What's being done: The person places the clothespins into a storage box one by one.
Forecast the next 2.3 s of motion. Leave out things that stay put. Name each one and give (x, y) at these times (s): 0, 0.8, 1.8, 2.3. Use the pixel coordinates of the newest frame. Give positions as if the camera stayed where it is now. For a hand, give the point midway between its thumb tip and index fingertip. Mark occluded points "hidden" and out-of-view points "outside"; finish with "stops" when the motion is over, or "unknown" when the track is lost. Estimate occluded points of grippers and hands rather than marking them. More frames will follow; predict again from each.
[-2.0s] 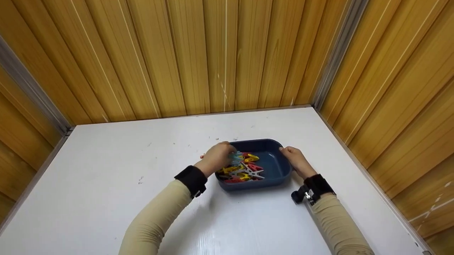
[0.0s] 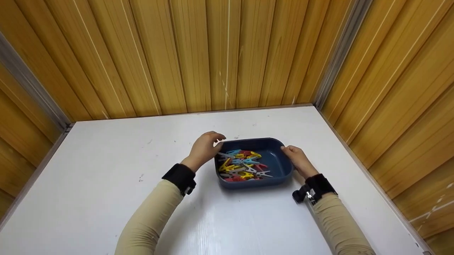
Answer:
red clothespin: hidden (208, 155) (214, 141) (241, 148)

